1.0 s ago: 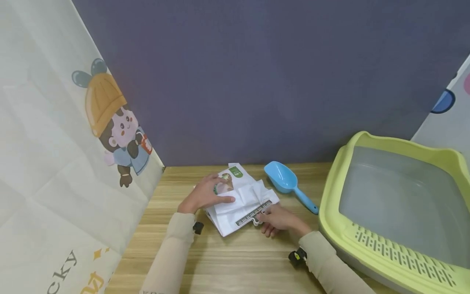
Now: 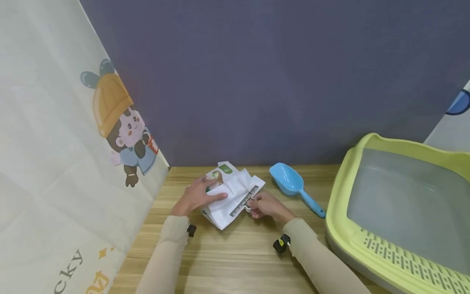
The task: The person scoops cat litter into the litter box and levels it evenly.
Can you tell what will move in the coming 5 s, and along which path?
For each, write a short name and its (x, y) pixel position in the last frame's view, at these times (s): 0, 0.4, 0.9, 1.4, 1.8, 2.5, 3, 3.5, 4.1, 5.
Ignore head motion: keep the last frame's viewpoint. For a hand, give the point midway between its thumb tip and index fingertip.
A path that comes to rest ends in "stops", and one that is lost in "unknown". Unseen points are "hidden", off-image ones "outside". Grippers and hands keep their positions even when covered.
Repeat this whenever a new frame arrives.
long bag sealing clip: (245, 202) (246, 200) (247, 202) (248, 202) (251, 203) (257, 207) (265, 207) (268, 211) (273, 208) (278, 194)
left hand: (222, 188) (222, 188) (223, 196) stops
right hand: (250, 208) (252, 207) (254, 208) (256, 208) (258, 208) (265, 208) (272, 204) (273, 207) (278, 206) (285, 200)

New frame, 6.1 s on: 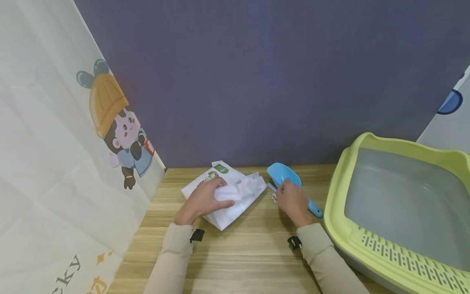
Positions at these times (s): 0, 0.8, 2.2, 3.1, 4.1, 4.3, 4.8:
white cat litter bag: (224, 194) (226, 194) (227, 195) (234, 195) stops
blue plastic scoop: (287, 180) (289, 179) (278, 175) (272, 167) (275, 172) (277, 173) (280, 186)
left hand: (232, 196) (246, 205) (241, 203) (252, 211) (250, 209) (248, 208) (247, 202)
right hand: (285, 192) (296, 190) (289, 189) (285, 178) (292, 180) (296, 181) (300, 189)

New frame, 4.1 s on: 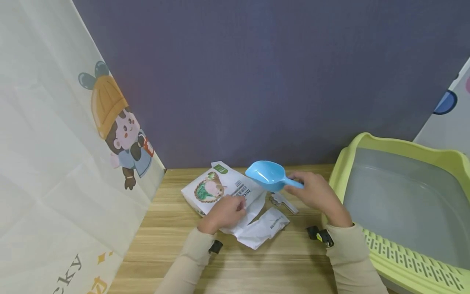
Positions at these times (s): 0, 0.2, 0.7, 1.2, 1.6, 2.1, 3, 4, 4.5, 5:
blue plastic scoop: (270, 177) (272, 179) (274, 192) (272, 202) (266, 196) (261, 197) (262, 204) (258, 203) (254, 202) (253, 200)
left hand: (245, 213) (244, 212) (242, 206) (243, 203) (241, 199) (240, 197) stops
right hand: (288, 185) (291, 187) (295, 195) (290, 203) (283, 197) (278, 199) (278, 204) (271, 203) stops

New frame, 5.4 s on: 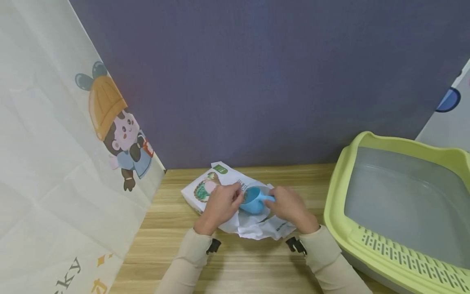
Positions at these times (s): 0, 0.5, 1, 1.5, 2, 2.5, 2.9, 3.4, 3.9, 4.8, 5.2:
right hand: (270, 205) (269, 205) (268, 207) (265, 207) (262, 203) (261, 207) (259, 204) (260, 208) (261, 211) (265, 209) (273, 206)

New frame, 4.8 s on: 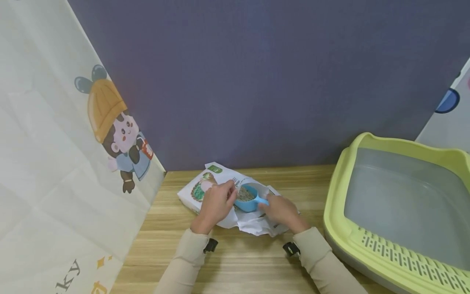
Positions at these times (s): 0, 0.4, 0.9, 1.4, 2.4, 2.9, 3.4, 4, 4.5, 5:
blue plastic scoop: (249, 198) (254, 196) (258, 196) (262, 195) (271, 189) (273, 179) (276, 171) (282, 163) (300, 158) (335, 153)
right hand: (265, 207) (273, 204) (280, 203) (287, 202) (302, 196) (303, 192) (302, 186) (305, 180) (324, 176) (362, 174)

